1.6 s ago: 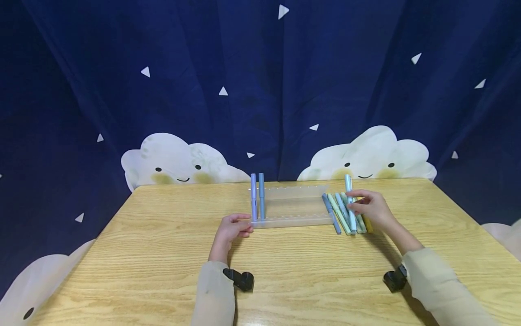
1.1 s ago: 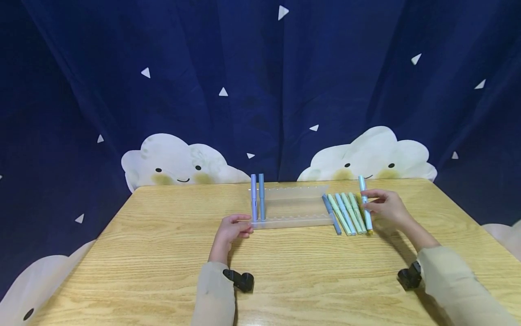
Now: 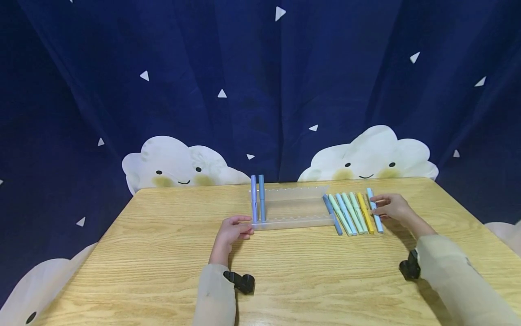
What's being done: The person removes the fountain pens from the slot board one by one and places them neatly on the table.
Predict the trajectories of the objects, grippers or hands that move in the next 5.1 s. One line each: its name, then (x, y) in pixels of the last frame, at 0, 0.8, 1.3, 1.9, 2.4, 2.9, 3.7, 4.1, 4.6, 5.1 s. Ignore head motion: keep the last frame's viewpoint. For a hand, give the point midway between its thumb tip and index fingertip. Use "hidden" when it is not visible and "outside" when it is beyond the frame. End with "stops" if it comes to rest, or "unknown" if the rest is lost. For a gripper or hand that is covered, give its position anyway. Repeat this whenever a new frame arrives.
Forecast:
right hand: (372, 206) (373, 207) (371, 198) (355, 194) (339, 195) (324, 198) (300, 202) (289, 204) (275, 207) (266, 204)

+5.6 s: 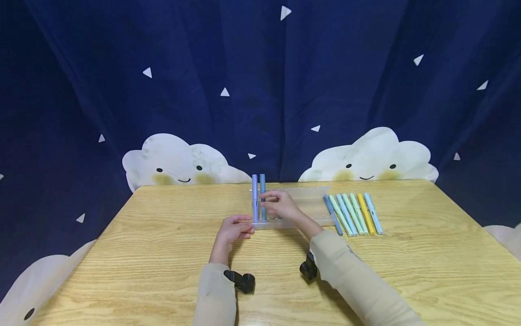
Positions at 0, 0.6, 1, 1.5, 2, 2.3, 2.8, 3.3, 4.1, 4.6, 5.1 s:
steel blue fountain pen: (263, 197) (264, 198) (264, 197) (265, 195) (269, 194) (274, 197) (285, 199) (293, 203) (306, 207) (321, 208) (341, 210)
right hand: (262, 200) (262, 200) (262, 200) (264, 197) (269, 195) (274, 197) (283, 199) (292, 202) (304, 205) (318, 205) (338, 206)

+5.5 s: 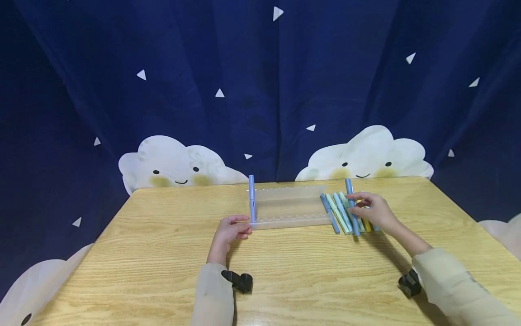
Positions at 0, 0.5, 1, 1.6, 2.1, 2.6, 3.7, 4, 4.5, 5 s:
steel blue fountain pen: (353, 207) (366, 205) (377, 204) (377, 210) stops
right hand: (350, 203) (364, 198) (373, 197) (374, 203) (376, 205) (372, 198) (338, 191) (326, 192) (305, 196) (287, 199)

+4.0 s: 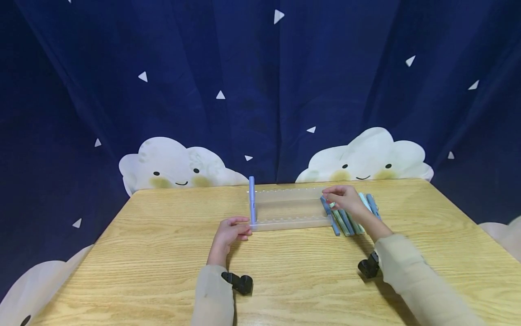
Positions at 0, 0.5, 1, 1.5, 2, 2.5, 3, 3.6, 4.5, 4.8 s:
lavender fountain pen: (252, 200) (252, 200) (252, 200) (252, 200) (252, 200) (253, 200) (253, 200) (252, 198) (259, 198) (264, 199)
right hand: (326, 194) (306, 198) (287, 201) (273, 203) (262, 204) (253, 204) (252, 204) (252, 202) (259, 200) (264, 200)

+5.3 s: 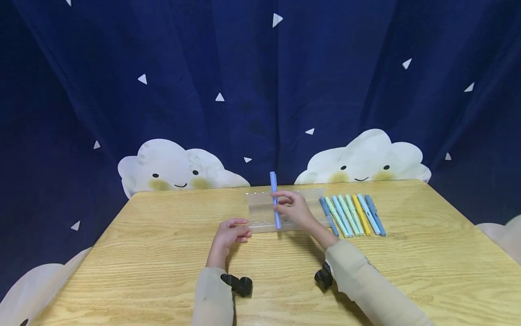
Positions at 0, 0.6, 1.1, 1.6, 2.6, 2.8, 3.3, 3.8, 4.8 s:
lavender fountain pen: (275, 200) (288, 202) (300, 203) (316, 202) (360, 200) (366, 199) (378, 201) (383, 205) hidden
right hand: (275, 201) (288, 203) (299, 204) (316, 203) (358, 197) (365, 196) (378, 197) (382, 202) unknown

